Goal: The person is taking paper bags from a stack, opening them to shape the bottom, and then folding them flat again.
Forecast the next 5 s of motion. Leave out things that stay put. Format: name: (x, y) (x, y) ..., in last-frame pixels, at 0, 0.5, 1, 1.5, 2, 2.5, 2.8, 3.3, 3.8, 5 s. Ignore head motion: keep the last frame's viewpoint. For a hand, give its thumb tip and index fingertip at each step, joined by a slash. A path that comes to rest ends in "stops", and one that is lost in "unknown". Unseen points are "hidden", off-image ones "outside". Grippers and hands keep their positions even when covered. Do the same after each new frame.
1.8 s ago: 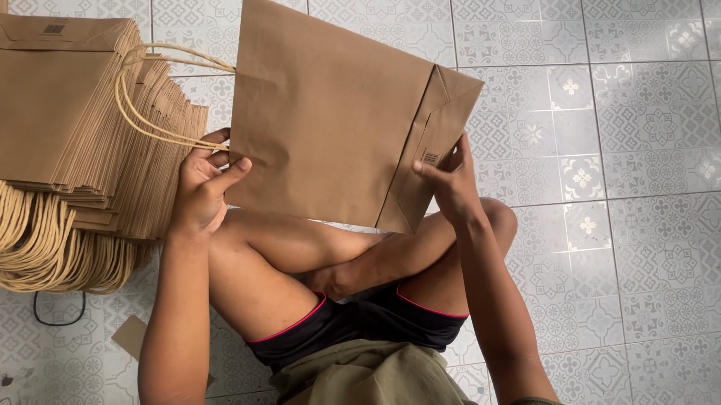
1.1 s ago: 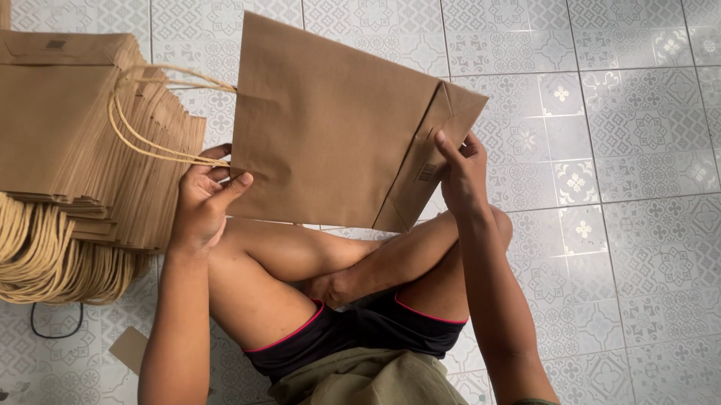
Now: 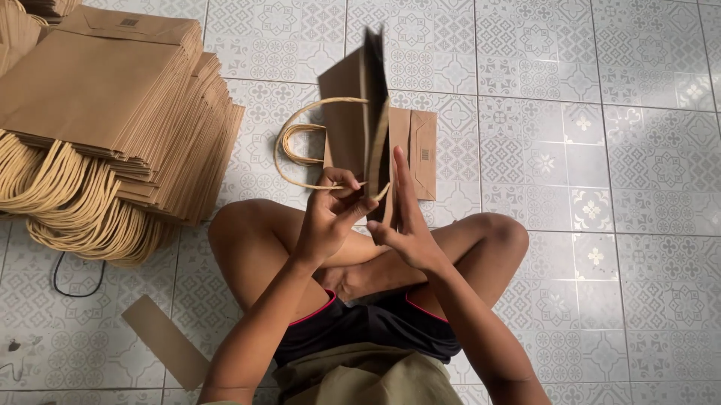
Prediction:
brown paper bag with handles: (363, 129) (384, 144) (381, 173) (429, 77) (418, 67) (383, 100) (391, 108) (402, 134) (392, 153) (381, 151)
left hand: (373, 199)/(354, 187) (380, 207)/(356, 185) (313, 204)/(313, 166) (320, 116)/(338, 69) (332, 116)/(347, 82) (324, 122)/(331, 110) (306, 109)/(323, 106) (285, 110)/(284, 107) (289, 133)/(287, 131) (288, 148)/(291, 132)
right hand: (367, 222)/(404, 148) (384, 199)/(387, 165) (431, 227)/(433, 189) (462, 141)/(463, 131) (457, 132)/(459, 128) (434, 154)/(436, 105) (465, 111)/(472, 106) (465, 135)/(467, 140) (448, 160)/(456, 157) (424, 169)/(440, 157)

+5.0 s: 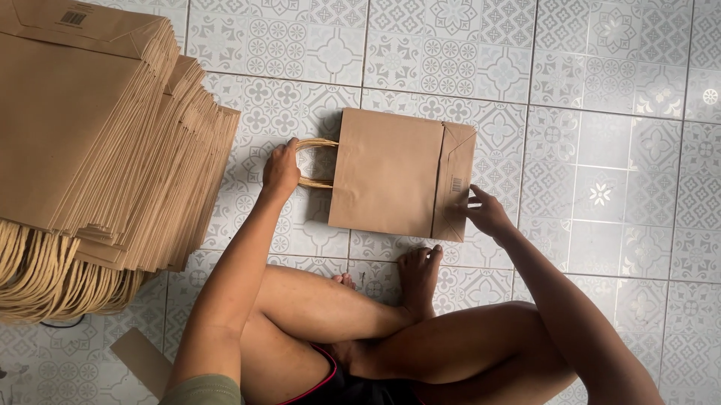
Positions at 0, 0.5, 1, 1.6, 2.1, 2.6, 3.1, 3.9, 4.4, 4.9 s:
brown paper bag with handles: (402, 174) (398, 187) (392, 198) (392, 198) (385, 192) (385, 204) (377, 217) stops
brown paper bag with handles: (51, 113) (51, 113) (51, 113) (51, 113) (51, 113) (51, 113) (51, 113) (88, 107) (95, 128) (119, 155)
tall stack of brown paper bags: (101, 146) (101, 146) (101, 146) (101, 146) (101, 146) (101, 146) (101, 146) (94, 142) (81, 163) (61, 243)
small pile of brown paper bags: (400, 178) (400, 178) (400, 178) (400, 178) (393, 190) (388, 205) (378, 219) stops
left hand: (291, 164)/(295, 143) (286, 184)/(290, 163) (319, 205)/(310, 171) (162, 285)/(161, 270) (300, 233)/(306, 215) (304, 221)/(308, 216) (184, 260)/(179, 248) (71, 292)/(99, 278) (55, 305)/(76, 297) (29, 356)/(33, 352)
right hand: (454, 206)/(473, 187) (449, 235)/(470, 204) (433, 220)/(450, 187) (379, 246)/(384, 222) (438, 180)/(465, 173) (433, 199)/(460, 200) (377, 132)/(400, 119) (178, 37)/(194, 52) (177, 51)/(194, 66) (184, 55)/(204, 71)

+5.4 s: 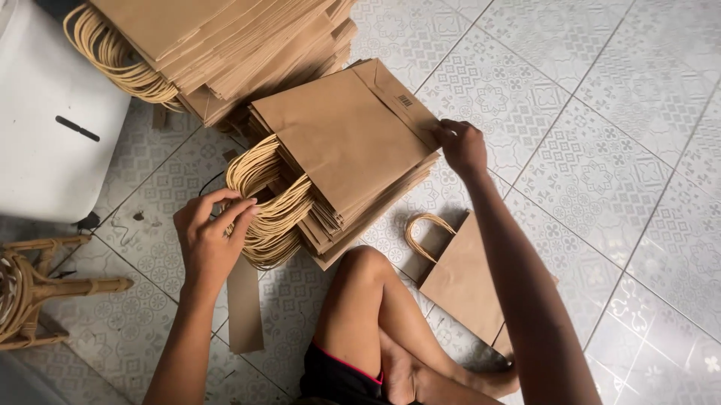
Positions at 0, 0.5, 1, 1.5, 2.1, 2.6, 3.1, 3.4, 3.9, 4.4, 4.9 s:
brown paper bag with handles: (347, 132) (352, 133) (444, 157) (508, 264) (477, 288) (469, 310) (457, 301) (458, 301) (464, 293) (465, 302) (454, 322)
left hand: (258, 203)/(254, 198) (245, 213)/(243, 213) (273, 243)/(243, 213) (428, 294)/(426, 272) (405, 308)/(405, 281) (401, 339)/(406, 303) (401, 329)/(403, 297) (398, 317)/(400, 287) (407, 303)/(409, 274) (405, 304)/(408, 276) (404, 313)/(406, 286)
right hand: (436, 126)/(440, 120) (427, 150)/(452, 124) (496, 257)/(521, 231) outside/(578, 381) outside outside outside outside/(558, 403) outside outside/(576, 397) outside/(584, 398)

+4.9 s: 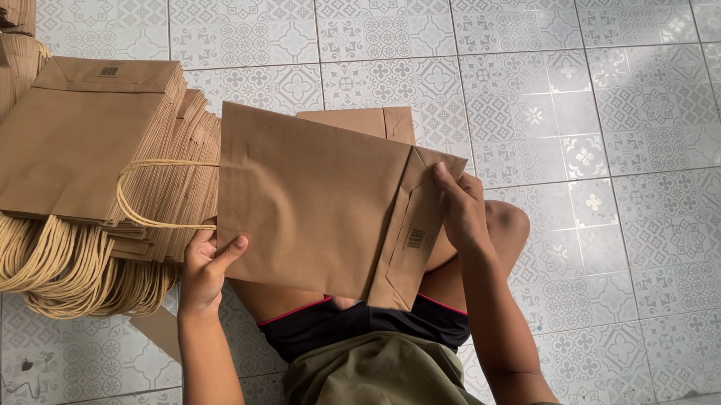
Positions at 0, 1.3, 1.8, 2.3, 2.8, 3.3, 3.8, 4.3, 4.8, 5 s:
brown paper bag with handles: (332, 205) (353, 151) (342, 168) (343, 185) (355, 161) (377, 161) (371, 152) (358, 184) (389, 198) (385, 177)
left hand: (248, 236)/(236, 214) (348, 249)/(357, 253) (342, 260)/(341, 257) (324, 211)/(302, 182) (348, 211)/(345, 187) (302, 189)/(302, 131) (332, 177)/(338, 146) (278, 190)/(290, 163) (262, 204)/(269, 191) (255, 192)/(256, 182)
right hand: (432, 165)/(423, 173) (355, 210)/(366, 169) (366, 207)/(355, 186) (388, 211)/(380, 196) (378, 195)/(379, 196) (433, 180)/(430, 173) (367, 215)/(374, 168) (471, 156)/(456, 138) (451, 186)/(454, 174) (443, 169)/(450, 157)

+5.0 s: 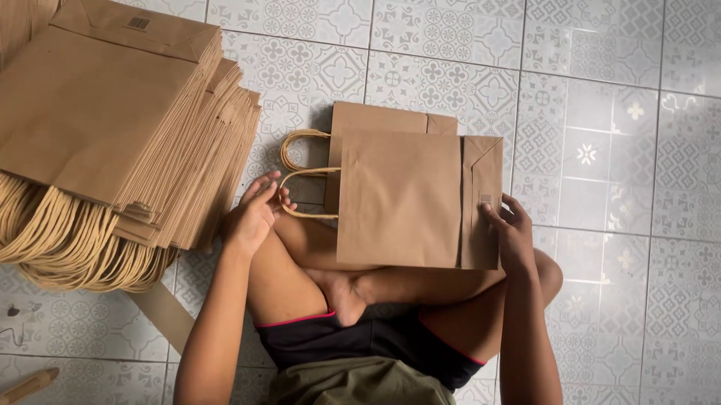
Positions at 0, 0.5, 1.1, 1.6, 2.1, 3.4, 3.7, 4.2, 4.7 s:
brown paper bag with handles: (419, 199) (398, 158) (392, 158) (392, 160) (392, 162) (400, 156) (397, 156) (398, 157) (394, 169)
small pile of brown paper bags: (390, 123) (390, 123) (390, 123) (390, 123) (393, 151) (400, 154) (397, 167) stops
left hand: (276, 186)/(279, 174) (292, 151)/(287, 130) (287, 154)/(289, 128) (291, 152)/(286, 137) (289, 149)/(284, 144) (294, 144)/(293, 132) (308, 141)/(308, 117) (304, 138)/(313, 130) (304, 158)/(304, 141)
right hand: (484, 205)/(493, 191) (449, 169)/(467, 162) (440, 175)/(459, 164) (434, 167)/(454, 169) (442, 161)/(456, 170) (444, 160)/(455, 158) (436, 161)/(460, 151) (439, 162)/(463, 152) (440, 161)/(467, 142)

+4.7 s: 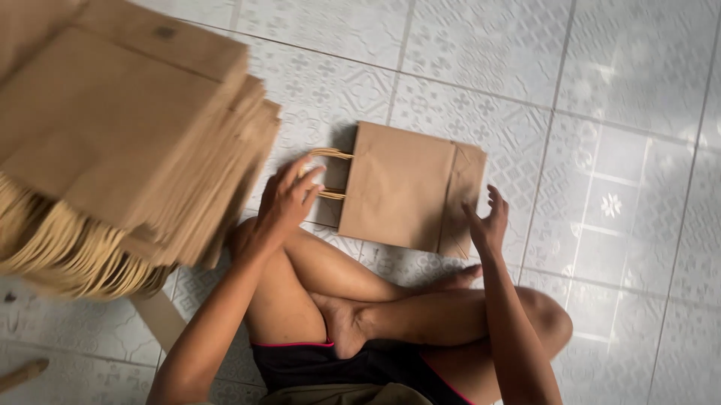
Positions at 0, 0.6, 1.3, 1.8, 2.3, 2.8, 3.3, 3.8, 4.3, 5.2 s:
brown paper bag with handles: (101, 113) (101, 113) (127, 108) (210, 104) (293, 152) (240, 197) (395, 292) (457, 351) (416, 331) (428, 294)
left hand: (320, 185)/(322, 168) outside outside (1, 261)/outside (62, 216)/(59, 229) outside outside outside outside (408, 389)/(390, 325)
right hand: (459, 201)/(489, 183) (258, 57)/(264, 45) (230, 72)/(245, 28) (353, 135)/(368, 108) (415, 202)/(431, 182) (366, 195)/(374, 174) (422, 287)/(423, 265) outside/(426, 394) outside/(421, 349) (419, 387)/(425, 350)

